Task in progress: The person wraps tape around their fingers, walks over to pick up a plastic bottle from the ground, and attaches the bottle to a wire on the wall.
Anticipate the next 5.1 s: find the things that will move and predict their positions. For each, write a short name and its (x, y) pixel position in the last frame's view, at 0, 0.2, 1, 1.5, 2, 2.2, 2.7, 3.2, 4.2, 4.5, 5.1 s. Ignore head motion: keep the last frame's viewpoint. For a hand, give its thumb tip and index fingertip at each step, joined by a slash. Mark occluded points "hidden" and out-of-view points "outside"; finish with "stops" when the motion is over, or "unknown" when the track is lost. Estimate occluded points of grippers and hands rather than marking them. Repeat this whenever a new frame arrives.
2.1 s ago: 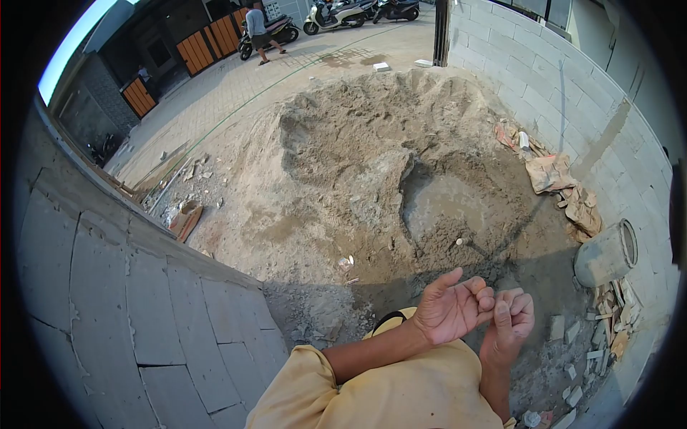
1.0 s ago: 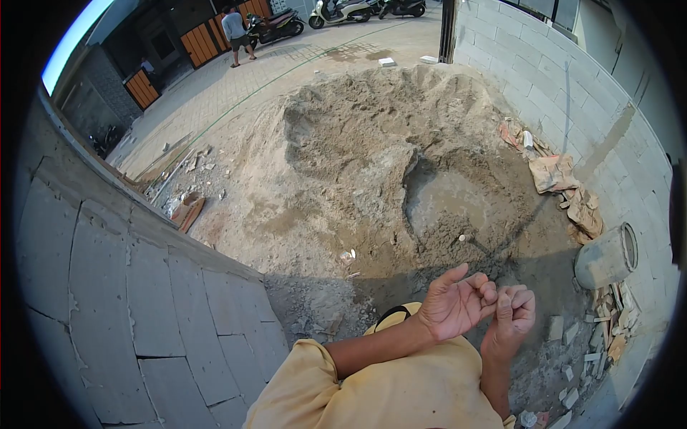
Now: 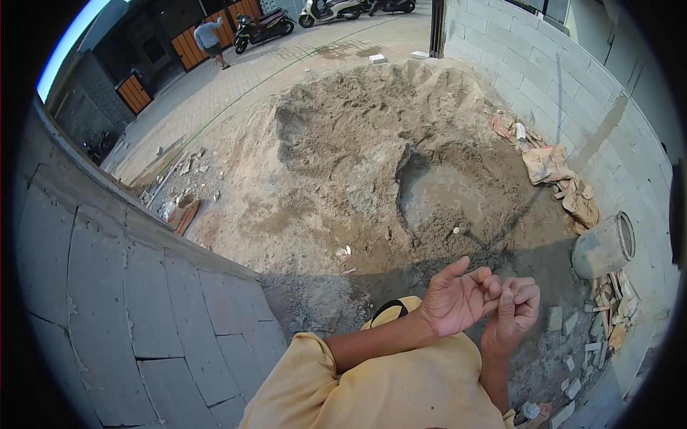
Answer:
left hand: (461, 255)/(486, 271) (463, 256)/(488, 271) (487, 339)/(487, 327) (495, 336)/(502, 321) (493, 346)/(507, 323) (490, 351)/(506, 329) (501, 356)/(507, 346) (484, 361)/(524, 316) (483, 368)/(524, 328) (493, 354)/(529, 318) (525, 328)/(542, 279)
right hand: (505, 288)/(515, 299) (507, 288)/(516, 300) (520, 276)/(503, 275) (535, 282)/(512, 287) (529, 286)/(506, 299) (532, 292)/(508, 303) (583, 306)/(543, 265) unknown

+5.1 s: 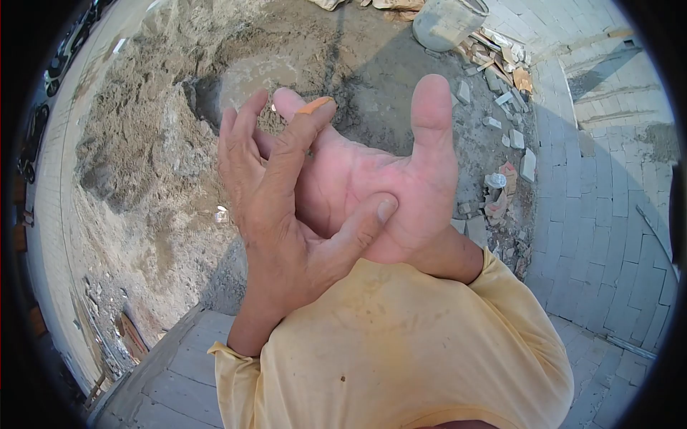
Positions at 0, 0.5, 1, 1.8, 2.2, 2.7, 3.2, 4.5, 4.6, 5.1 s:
left hand: (369, 197)/(325, 109) (361, 209)/(335, 121) (358, 171)/(322, 132) (383, 233)/(381, 191) (384, 237)/(382, 208) (368, 246)/(380, 239) (382, 246)/(384, 228) (436, 226)/(432, 219) (445, 229)/(442, 223) (502, 264)/(501, 260)
right hand: (451, 85)/(255, 105) (456, 110)/(271, 116) (463, 135)/(267, 130) (491, 214)/(305, 99) (413, 245)/(321, 72) (387, 314)/(422, 58) (340, 283)/(479, 86) (395, 250)/(461, 146) (405, 256)/(462, 153) (495, 289)/(524, 231)

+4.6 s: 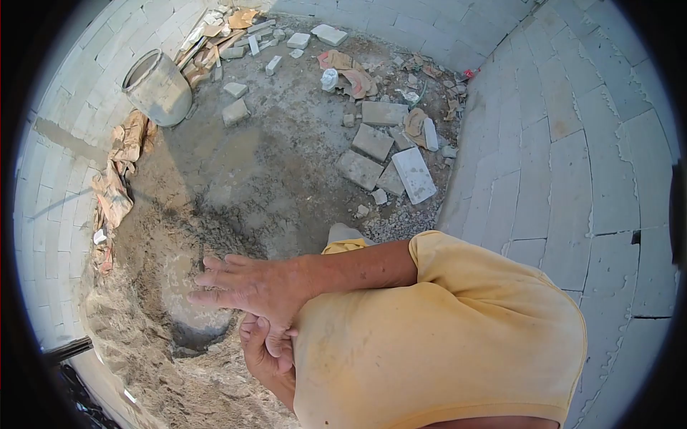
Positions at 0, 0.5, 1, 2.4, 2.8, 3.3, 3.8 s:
left hand: (259, 314)/(266, 293) (338, 217)/(340, 205) (334, 175)/(325, 179) (375, 69)/(370, 73) (394, 49)/(390, 52) (459, 28)/(452, 34) (485, 55)/(469, 50)
right hand: (278, 345)/(195, 291) (355, 249)/(300, 185) (431, 138)/(408, 139) (444, 129)/(443, 133) (473, 80)/(470, 84) (468, 46)/(469, 59) (471, 63)/(473, 70)

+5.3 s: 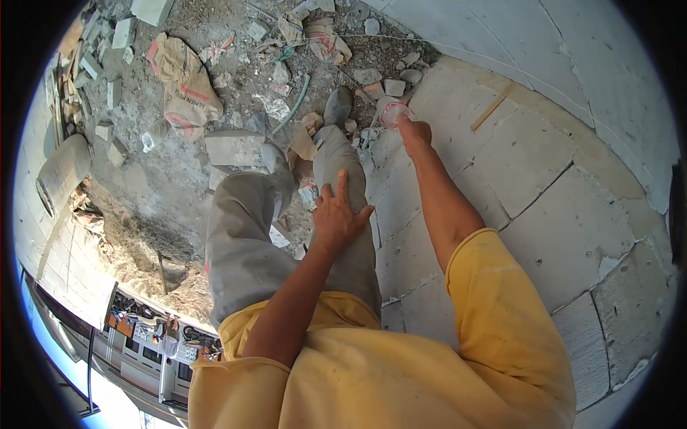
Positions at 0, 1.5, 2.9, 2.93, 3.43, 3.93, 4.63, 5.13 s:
clear plastic bottle with red label: (393, 114) outside outside outside outside outside outside hidden

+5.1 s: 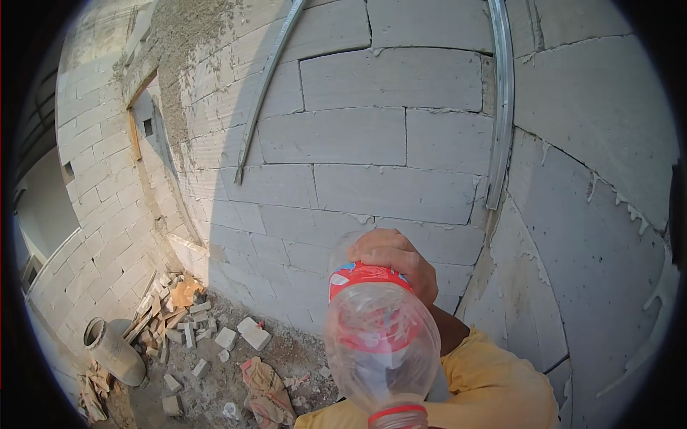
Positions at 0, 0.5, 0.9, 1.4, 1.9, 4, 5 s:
clear plastic bottle with red label: (376, 313) (400, 297) (411, 272) (405, 275) (417, 260) hidden (286, 375)
right hand: (341, 293)/(367, 254) (352, 255)/(396, 218) (354, 219)/(410, 184) (342, 214)/(409, 174) (354, 197)/(423, 159) unknown

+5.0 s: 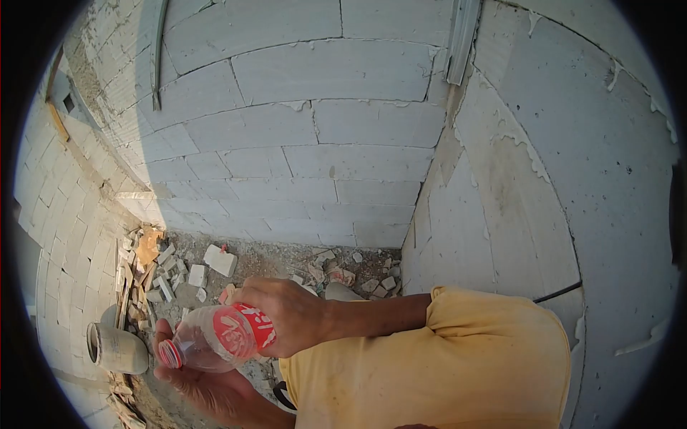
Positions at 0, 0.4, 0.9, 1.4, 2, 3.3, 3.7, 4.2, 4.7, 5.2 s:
clear plastic bottle with red label: (231, 332) (235, 326) (268, 274) (399, 176) (431, 129) (440, 135) (440, 136) (443, 136) (438, 138) (435, 141)
red bottle cap: hidden (167, 340) (198, 258) (412, 83) (429, 94) (443, 100) (441, 100) (442, 101) (438, 102) (434, 105)
thin metal wire: hidden hidden hidden hidden (430, 73) (427, 88) (431, 79) (434, 75) (438, 59) (447, 55)
left hand: (156, 370)/(157, 331) (151, 357)/(155, 317) (197, 257)/(205, 235) (403, 71)/(421, 98) (422, 64)/(421, 71) (420, 97)/(420, 96) (425, 85)/(425, 84) (429, 82)/(431, 78) (428, 56)/(428, 56) (436, 43)/(436, 45)
right hand: (255, 346)/(234, 303) (261, 338)/(244, 297) (289, 293)/(281, 248) (432, 199)/(374, 175) (417, 136)/(425, 128) (426, 139)/(437, 135) (426, 140)/(437, 136) (428, 140)/(440, 134) (423, 141)/(436, 135) (422, 144)/(434, 139)

